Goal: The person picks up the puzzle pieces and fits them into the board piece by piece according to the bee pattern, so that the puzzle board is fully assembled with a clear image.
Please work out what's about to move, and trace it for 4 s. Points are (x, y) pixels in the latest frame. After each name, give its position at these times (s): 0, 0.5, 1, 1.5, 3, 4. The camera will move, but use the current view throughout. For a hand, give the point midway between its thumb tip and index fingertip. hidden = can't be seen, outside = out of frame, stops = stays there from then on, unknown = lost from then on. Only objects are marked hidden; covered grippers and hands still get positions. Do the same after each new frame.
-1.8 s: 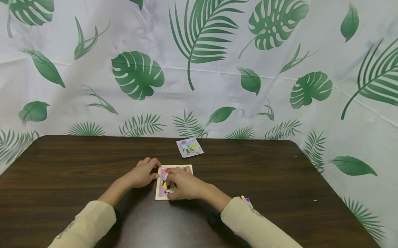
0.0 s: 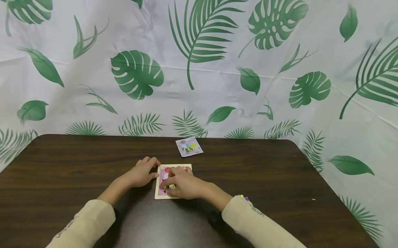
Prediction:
right hand: (166, 191) (171, 189) (190, 187) (214, 191) (236, 211) (234, 205)

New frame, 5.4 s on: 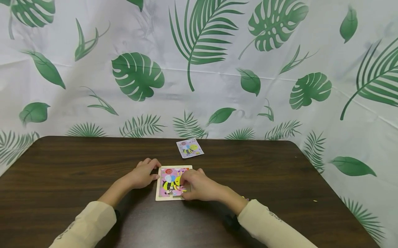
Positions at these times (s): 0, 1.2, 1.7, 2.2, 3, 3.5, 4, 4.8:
right hand: (184, 192) (180, 192) (180, 192) (192, 189) (235, 196) (250, 206) stops

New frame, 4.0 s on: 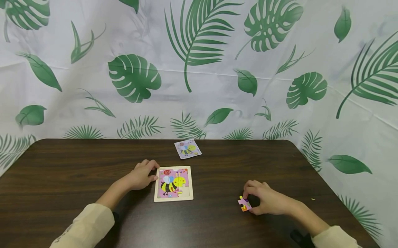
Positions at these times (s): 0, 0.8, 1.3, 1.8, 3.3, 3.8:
pink corner puzzle piece with orange and yellow patch: (244, 204) (244, 204) (237, 200) (216, 194) (183, 193) (183, 194)
right hand: (249, 207) (248, 206) (241, 201) (220, 195) (188, 193) (188, 193)

